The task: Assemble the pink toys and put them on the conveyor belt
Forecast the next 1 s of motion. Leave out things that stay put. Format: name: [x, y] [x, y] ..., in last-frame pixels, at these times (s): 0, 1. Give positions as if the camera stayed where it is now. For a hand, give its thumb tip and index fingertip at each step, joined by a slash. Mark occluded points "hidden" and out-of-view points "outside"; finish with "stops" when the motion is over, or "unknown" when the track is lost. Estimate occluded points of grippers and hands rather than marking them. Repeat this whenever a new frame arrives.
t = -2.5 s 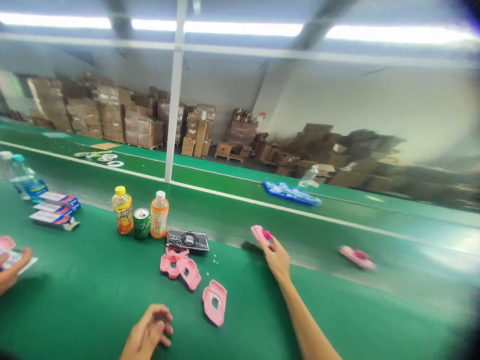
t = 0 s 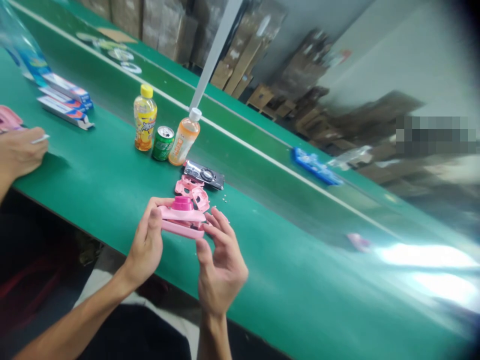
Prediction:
right hand: [194, 234]/[197, 222] [182, 223]/[185, 218]

